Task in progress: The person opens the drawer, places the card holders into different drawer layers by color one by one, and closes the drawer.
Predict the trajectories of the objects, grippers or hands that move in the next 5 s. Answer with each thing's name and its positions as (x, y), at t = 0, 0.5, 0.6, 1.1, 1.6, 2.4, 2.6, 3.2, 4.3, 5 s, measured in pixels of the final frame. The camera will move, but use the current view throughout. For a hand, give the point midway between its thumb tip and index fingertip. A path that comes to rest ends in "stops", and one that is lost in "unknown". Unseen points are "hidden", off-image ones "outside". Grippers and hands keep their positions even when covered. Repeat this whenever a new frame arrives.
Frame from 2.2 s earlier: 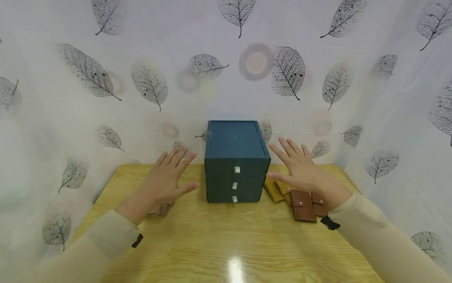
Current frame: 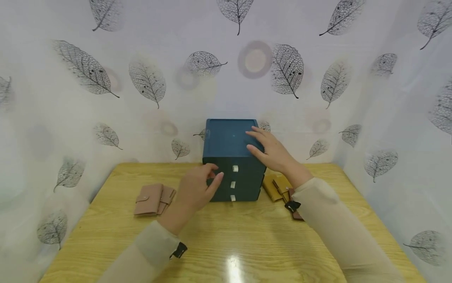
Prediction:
left hand: (220, 173) (226, 172) (227, 172) (230, 174) (232, 174) (237, 174) (237, 174) (236, 175) (237, 181) (237, 188)

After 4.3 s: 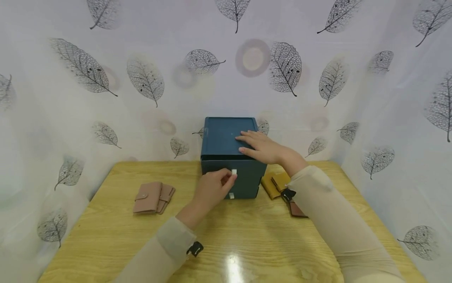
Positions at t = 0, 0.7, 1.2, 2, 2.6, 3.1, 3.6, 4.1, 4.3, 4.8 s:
blue top drawer with white tab: (232, 167) (234, 173) (234, 175) (234, 179) (234, 181) (235, 183) stops
left hand: (235, 179) (235, 186) (234, 188) (235, 193) (235, 196) (236, 198) (237, 200) (237, 201) (236, 202) (233, 208)

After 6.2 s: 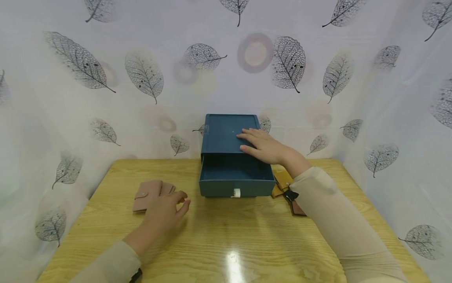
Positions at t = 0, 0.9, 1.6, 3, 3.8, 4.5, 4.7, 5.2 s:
pink card holder: (147, 194) (147, 194) (157, 188) (155, 190) (158, 181) (160, 174) (163, 171) (171, 166)
left hand: (187, 200) (160, 184) (157, 186) (153, 190) (158, 177) (161, 172) (163, 169) (171, 164)

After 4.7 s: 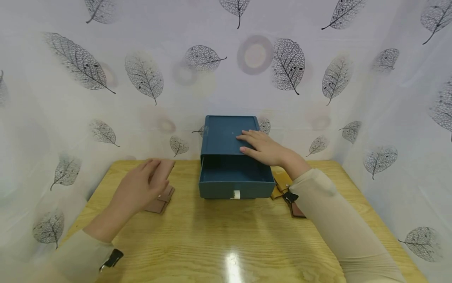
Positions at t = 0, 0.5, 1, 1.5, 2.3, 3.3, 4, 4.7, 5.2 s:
pink card holder: (162, 172) (171, 167) (181, 161) (193, 157) (214, 154) (230, 160) (230, 175) stops
left hand: (163, 170) (171, 165) (182, 161) (195, 158) (217, 156) (231, 164) (230, 163) (221, 165) (210, 166)

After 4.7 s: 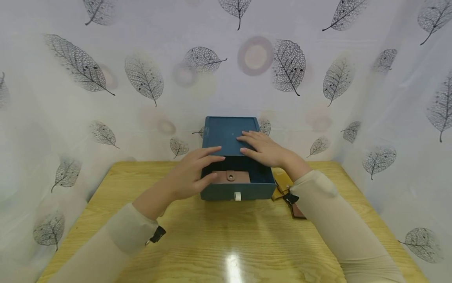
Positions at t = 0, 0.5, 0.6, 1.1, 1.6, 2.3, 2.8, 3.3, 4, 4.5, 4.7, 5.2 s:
pink card holder: (158, 211) (158, 211) (158, 211) (158, 211) (158, 211) (158, 211) (158, 211) (158, 211) (161, 198) stops
left hand: (221, 167) (211, 168) (208, 168) (197, 170) (189, 173) (171, 177) (161, 179) (161, 184) (162, 189) (162, 192) stops

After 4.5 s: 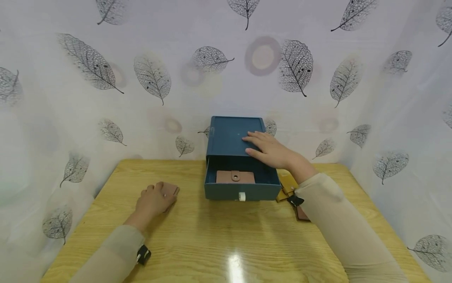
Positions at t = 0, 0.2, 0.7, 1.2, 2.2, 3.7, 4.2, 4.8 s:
pink card holder: (168, 193) (168, 193) (169, 192) (169, 192) (169, 188) (176, 172) (183, 167) (196, 162)
left hand: (167, 190) (168, 191) (168, 192) (165, 192) (169, 185) (178, 170) (186, 168) (196, 161)

